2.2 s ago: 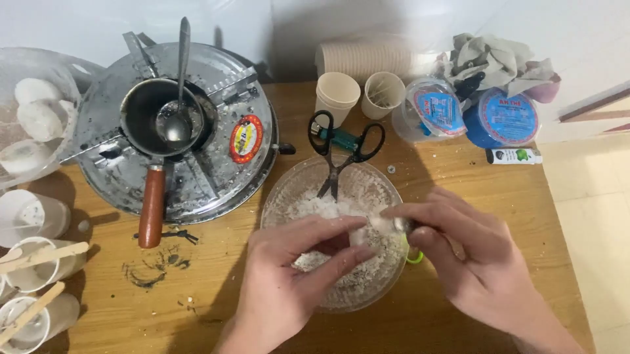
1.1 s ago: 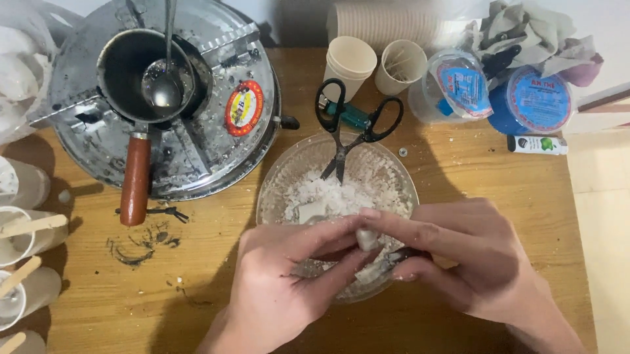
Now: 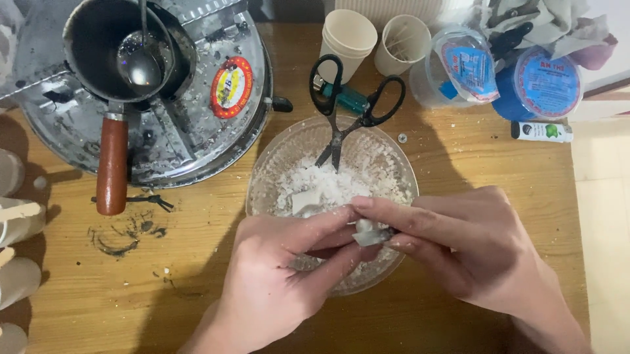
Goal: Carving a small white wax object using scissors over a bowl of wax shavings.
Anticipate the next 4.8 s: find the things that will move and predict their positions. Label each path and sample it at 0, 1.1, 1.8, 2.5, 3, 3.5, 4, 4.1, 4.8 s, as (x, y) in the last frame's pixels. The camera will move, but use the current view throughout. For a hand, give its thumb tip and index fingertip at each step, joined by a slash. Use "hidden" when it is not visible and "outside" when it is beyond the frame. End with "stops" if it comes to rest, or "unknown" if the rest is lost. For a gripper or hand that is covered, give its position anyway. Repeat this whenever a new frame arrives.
small white wax piece: (364, 227) (358, 223) (359, 226) (352, 215) (362, 228) (359, 225) (353, 223) stops
craft knife with green handle: (384, 235) (377, 232) (377, 237) (364, 224) (380, 239) (374, 234) (362, 223) (362, 223) (362, 215)
left hand: (368, 247)/(370, 220) (362, 238)/(354, 236) (342, 240)/(358, 213) (354, 235)/(356, 214) (356, 243)/(363, 225) (364, 242)/(330, 258) (353, 235)/(344, 244) (352, 234)/(345, 243) (347, 229)/(340, 251)
right hand: (391, 237)/(364, 204) (387, 232)/(361, 204) (383, 239)/(363, 199) (376, 221)/(353, 194) (391, 241)/(365, 201) (382, 229)/(359, 203) (372, 228)/(353, 200) (372, 228)/(353, 199) (375, 229)/(345, 192)

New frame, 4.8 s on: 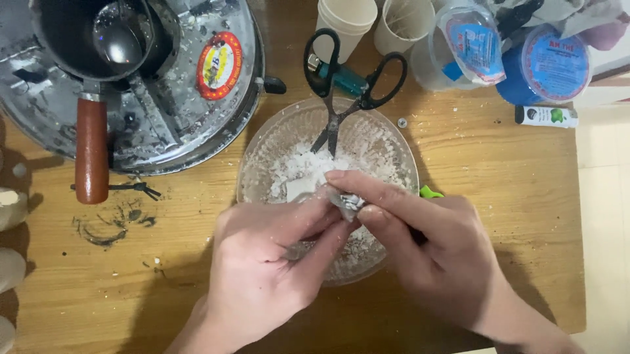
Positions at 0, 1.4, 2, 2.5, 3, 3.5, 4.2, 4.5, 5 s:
craft knife with green handle: (358, 204) (356, 217) (356, 205) (369, 199) (374, 220) (359, 211) (362, 200) (372, 215) (362, 213)
left hand: (342, 218)/(335, 241) (347, 227)/(337, 245) (344, 216)/(347, 231) (354, 222)/(365, 215) (350, 225)/(359, 202) (343, 219)/(352, 217) (346, 215)/(351, 220) (352, 226)/(365, 215) (347, 220)/(341, 242)
right hand: (372, 218)/(341, 179) (365, 216)/(345, 186) (364, 212)/(344, 180) (384, 213)/(347, 173) (380, 227)/(354, 182) (365, 216)/(346, 183) (373, 212)/(342, 173) (384, 224)/(353, 180) (368, 220)/(346, 187)

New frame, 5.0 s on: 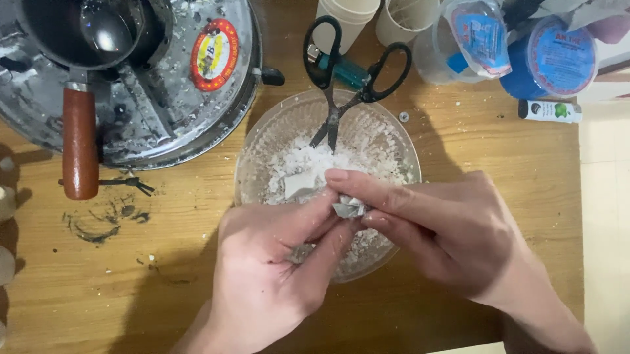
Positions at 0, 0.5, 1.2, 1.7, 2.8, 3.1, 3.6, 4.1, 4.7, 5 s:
craft knife with green handle: (360, 210) (351, 198) (376, 202) (369, 210) (349, 194) (378, 204) (369, 213) (355, 205) (344, 199) (342, 196)
left hand: (345, 218)/(339, 241) (336, 208)/(321, 247) (349, 216)/(368, 191) (344, 214)/(354, 223) (347, 215)/(310, 261) (360, 217)/(375, 226) (351, 217)/(352, 245) (343, 213)/(336, 253) (342, 212)/(327, 254) (344, 212)/(330, 251)
right hand: (367, 218)/(344, 183) (361, 205)/(336, 171) (388, 214)/(349, 165) (372, 217)/(344, 177) (366, 207)/(334, 174) (389, 213)/(351, 165) (377, 220)/(344, 179) (365, 211)/(340, 177) (357, 206)/(337, 172) (353, 203)/(337, 172)

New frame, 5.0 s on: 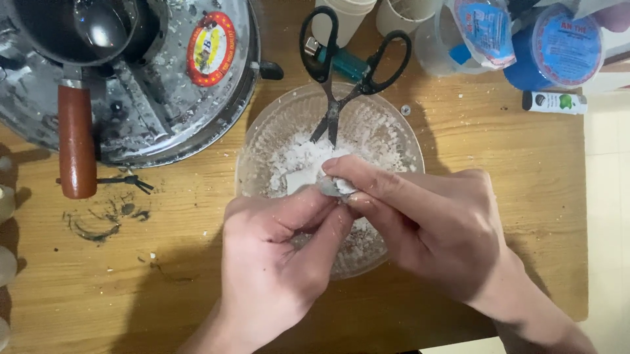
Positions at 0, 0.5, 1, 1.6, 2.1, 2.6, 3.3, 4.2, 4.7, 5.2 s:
small white wax piece: (343, 192) (343, 185) (351, 189) (346, 199) (355, 199) (352, 190) (352, 202) (357, 185) (360, 195) (356, 193)
craft knife with green handle: (345, 191) (358, 194) (367, 201) (348, 195) (368, 186) (375, 203) (357, 193) (392, 200) (378, 209) (361, 199)
left hand: (346, 207)/(333, 247) (349, 206)/(342, 243) (366, 210)/(359, 238) (346, 210)/(315, 254) (364, 211)/(317, 258) (364, 213)/(386, 206) (363, 212)/(339, 243) (350, 202)/(358, 197) (341, 207)/(342, 208) (354, 202)/(350, 192)
right hand: (355, 198)/(339, 166) (370, 205)/(343, 159) (380, 204)/(350, 169) (360, 204)/(341, 171) (385, 197)/(345, 166) (385, 212)/(351, 170) (371, 200)/(353, 171) (400, 214)/(359, 167) (388, 217)/(352, 172) (372, 206)/(346, 162)

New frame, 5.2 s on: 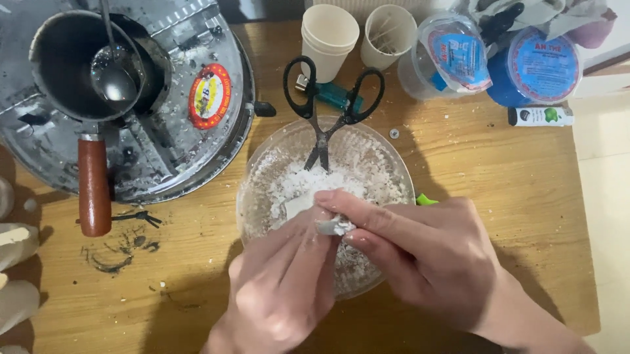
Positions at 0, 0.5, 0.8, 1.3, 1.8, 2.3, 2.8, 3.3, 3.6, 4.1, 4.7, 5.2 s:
small white wax piece: (339, 224) (342, 224) (338, 222) (341, 222) (335, 218) (338, 219) (333, 216) (332, 217) (331, 220) (334, 228) (341, 217) (344, 209)
craft knife with green handle: (345, 228) (358, 238) (347, 228) (355, 237) (344, 222) (353, 233) (348, 224) (363, 230) (361, 232) (375, 240) (382, 218) (387, 213)
left hand: (336, 234)/(334, 223) (340, 239)/(331, 218) (333, 230)/(329, 210) (337, 236)/(331, 207) (333, 230)/(332, 208) (332, 235)/(318, 217) (337, 232)/(325, 221) (332, 230)/(325, 225) (329, 228)/(328, 242) (333, 232)/(343, 238) (337, 227)/(332, 208) (336, 222)/(328, 201)
right hand: (356, 234)/(330, 195) (369, 244)/(334, 197) (356, 235)/(328, 195) (366, 244)/(330, 195) (354, 231)/(328, 189) (363, 242)/(328, 194) (369, 230)/(328, 195) (377, 236)/(331, 200) (374, 239)/(333, 205) (388, 242)/(336, 207) (345, 231)/(334, 203) (347, 228)/(354, 206)

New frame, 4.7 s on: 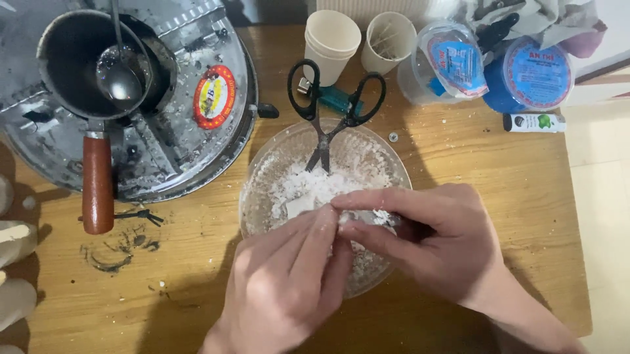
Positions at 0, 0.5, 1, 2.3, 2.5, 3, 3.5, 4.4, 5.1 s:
craft knife with green handle: (384, 219) (389, 215) (387, 225) (362, 232) (360, 228) (364, 237) (368, 238) (364, 235) (368, 238)
right hand: (347, 232)/(337, 205) (350, 229)/(357, 208) (383, 246)/(343, 188) (372, 239)/(339, 199) (371, 235)/(338, 200) (375, 242)/(340, 198) (381, 244)/(342, 200) stops

